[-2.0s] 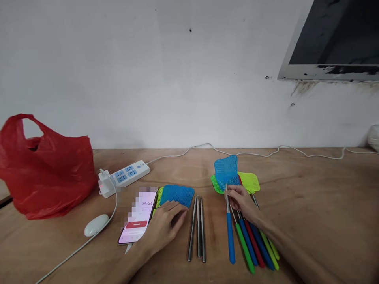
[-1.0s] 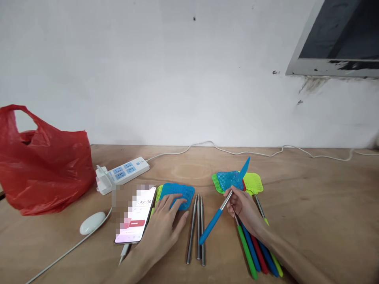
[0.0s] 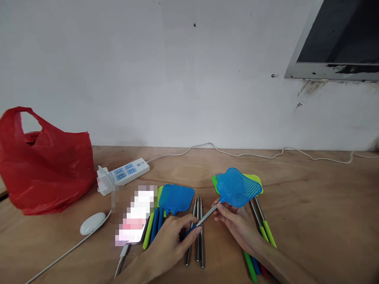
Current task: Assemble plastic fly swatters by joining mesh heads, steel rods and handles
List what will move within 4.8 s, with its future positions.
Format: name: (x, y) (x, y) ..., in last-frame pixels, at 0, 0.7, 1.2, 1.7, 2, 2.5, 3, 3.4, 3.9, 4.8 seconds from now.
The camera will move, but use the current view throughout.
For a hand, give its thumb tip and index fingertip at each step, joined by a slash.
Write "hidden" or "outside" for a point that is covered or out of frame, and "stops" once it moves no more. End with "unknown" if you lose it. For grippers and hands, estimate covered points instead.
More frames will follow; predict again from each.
blue mesh swatter head: (238, 187) (242, 185) (252, 177) (243, 190) (248, 188) (241, 194) (244, 198) (242, 197) (243, 195) (248, 181)
steel rod: (208, 214) (211, 210) (213, 207) (207, 212) (211, 207) (207, 212) (208, 218) (208, 219) (210, 219) (220, 216)
blue swatter handle: (188, 233) (188, 229) (180, 231) (182, 228) (184, 223) (184, 225) (188, 232) (183, 240) (188, 244) (171, 218)
left hand: (200, 229)/(198, 237) (200, 224)/(195, 234) (193, 225)/(189, 238) (195, 222)/(193, 231) (195, 221)/(197, 224) (194, 224)/(196, 230) (198, 229)/(195, 241) (199, 223)/(189, 241) (200, 226)/(191, 246) (176, 209)/(177, 204)
right hand: (219, 205)/(218, 204) (224, 198)/(225, 197) (236, 187)/(236, 189) (222, 201)/(221, 201) (234, 191)/(226, 195) (227, 197)/(218, 204) (219, 209)/(214, 212) (219, 208)/(217, 209) (216, 212)/(212, 220) (231, 192)/(231, 201)

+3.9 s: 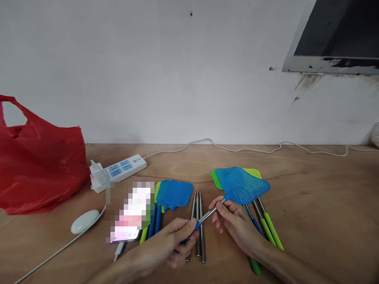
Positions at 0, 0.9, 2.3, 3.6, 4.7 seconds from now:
blue mesh swatter head: (243, 185) (248, 172) (196, 187) (191, 195) (172, 197)
steel rod: (210, 211) (219, 209) (247, 238) (243, 241) (238, 233)
blue swatter handle: (187, 236) (168, 212) (159, 241) stops
left hand: (200, 219)/(191, 241) (173, 203)/(175, 199) (173, 198)/(176, 186) (178, 199)/(177, 184) (164, 183)/(166, 181)
right hand: (216, 204)/(212, 212) (231, 183)/(231, 193) (217, 207)/(227, 222) (211, 210)/(224, 231) (212, 199)/(219, 218)

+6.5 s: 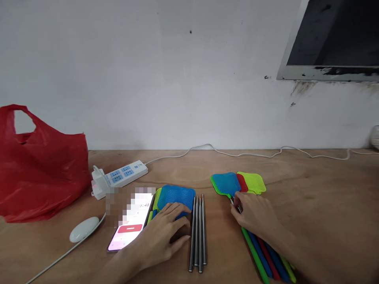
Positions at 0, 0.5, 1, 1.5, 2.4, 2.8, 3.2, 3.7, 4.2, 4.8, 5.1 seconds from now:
green mesh swatter head: (217, 187) (216, 185) (234, 170) (251, 186) (245, 191) (250, 182) (251, 178) (253, 181) (239, 190) (244, 193) (246, 195)
steel rod: (232, 203) (230, 206) (235, 203) (218, 204) (209, 220) (212, 215) (214, 208) (216, 202) (208, 209) (210, 212) (210, 214)
green swatter handle: (255, 255) (254, 256) (235, 250) (192, 220) (189, 235) (185, 235) (182, 233) (181, 224) (180, 227) (183, 228) (184, 229)
left hand: (186, 236)/(188, 236) (187, 241)/(194, 239) (188, 234)/(194, 234) (186, 214)/(185, 240) (198, 238)/(194, 244) (199, 233)/(187, 248) (196, 231)/(191, 241) (190, 224)/(188, 234) (193, 225)/(190, 236) (193, 229)/(192, 237) (193, 231)/(191, 237)
right hand: (236, 204)/(239, 208) (234, 209)/(238, 215) (231, 189)/(232, 200) (229, 194)/(219, 199) (221, 207)/(218, 208) (231, 196)/(230, 198) (235, 188)/(233, 189) (242, 184)/(238, 189) (225, 197)/(221, 202) (223, 200)/(227, 218) (224, 202)/(227, 218)

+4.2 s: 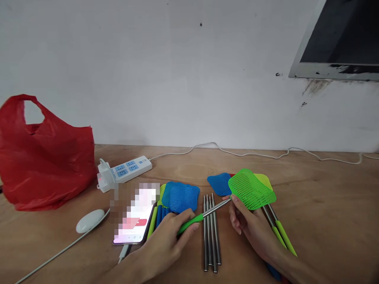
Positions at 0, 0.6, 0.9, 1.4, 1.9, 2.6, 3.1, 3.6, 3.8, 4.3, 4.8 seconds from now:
green mesh swatter head: (251, 189) (256, 193) (258, 195) (268, 201) (279, 173) (256, 174) (215, 172) (204, 182) (197, 194) (194, 208) (199, 204)
steel rod: (216, 207) (218, 211) (217, 213) (222, 217) (246, 203) (237, 228) (248, 225) (254, 229) (256, 239) (258, 247) (258, 241)
green swatter handle: (189, 224) (192, 226) (192, 227) (196, 230) (187, 226) (181, 228) (178, 243) stops
left hand: (199, 223)/(195, 234) (199, 227)/(197, 235) (198, 228)/(196, 235) (200, 234)/(198, 243) (197, 213)/(184, 236) (179, 206)/(178, 207) (176, 201)/(175, 204) (178, 193)/(181, 176) (180, 199)/(184, 178) (177, 204)/(182, 198) (185, 202)/(179, 214)
right hand: (233, 196)/(227, 201) (231, 199)/(234, 217) (232, 201)/(234, 217) (227, 210)/(217, 220) (256, 181)/(253, 193) (239, 192)/(239, 208) (222, 188)/(222, 203) (225, 199)/(235, 214) (223, 212)/(237, 227) (222, 224)/(238, 239) (222, 221)/(238, 235)

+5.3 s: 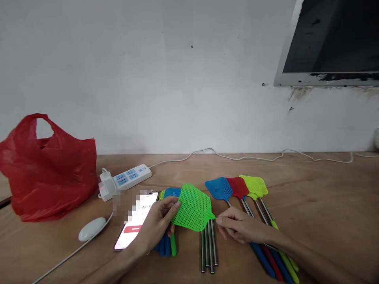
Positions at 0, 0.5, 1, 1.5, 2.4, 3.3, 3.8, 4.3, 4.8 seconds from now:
green mesh swatter head: (192, 208) (184, 208) (186, 210) (185, 203) (187, 200) stops
steel rod: (249, 238) (244, 224) (245, 225) (245, 222) (233, 238) (217, 238) stops
blue mesh swatter head: (219, 189) (219, 189) (219, 189) (219, 189) (219, 189) (221, 186) (223, 168) (242, 176) (240, 182)
steel rod with blue handle: (256, 248) (256, 248) (256, 248) (256, 248) (256, 248) (248, 231) (245, 218) (217, 215) (202, 219)
left hand: (183, 203)/(185, 208) (175, 194)/(180, 196) (173, 198)/(176, 187) (187, 219)/(192, 212) (188, 223)/(193, 212) (189, 220)/(193, 212) (188, 220)/(193, 213) (193, 227)/(200, 222) (199, 230)/(196, 236)
right hand: (214, 220)/(227, 240) (220, 199)/(218, 211) (220, 198)/(218, 210) (230, 188)/(229, 202) (218, 206)/(217, 212) (236, 206)/(237, 211) (230, 188)/(229, 190) (231, 186)/(231, 194) (224, 197)/(222, 200)

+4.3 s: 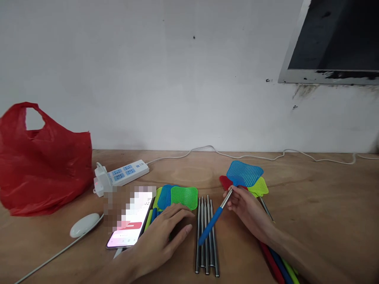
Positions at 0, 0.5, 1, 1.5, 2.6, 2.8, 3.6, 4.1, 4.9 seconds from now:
blue mesh swatter head: (244, 174) (244, 180) (248, 183) (248, 180) (256, 182) (252, 194) (246, 192) (205, 183) (191, 209)
steel rod with blue handle: (216, 215) (200, 220) (203, 218) (202, 214) (192, 213) (195, 219) (197, 219) (252, 238) (256, 252)
left hand: (190, 226)/(197, 221) (195, 229)/(193, 236) (192, 227)/(188, 245) (191, 222)/(192, 240) (182, 222)/(175, 232) (186, 227)/(181, 236) (189, 232)/(188, 234) (178, 210)/(179, 199) (180, 203)/(172, 214)
right hand: (231, 185)/(231, 193) (223, 196)/(221, 199) (226, 196)/(227, 200) (228, 190)/(228, 193) (233, 191)/(235, 195) (224, 202)/(226, 209) (223, 198)/(222, 204) (224, 201)/(221, 211) (215, 224)/(227, 247)

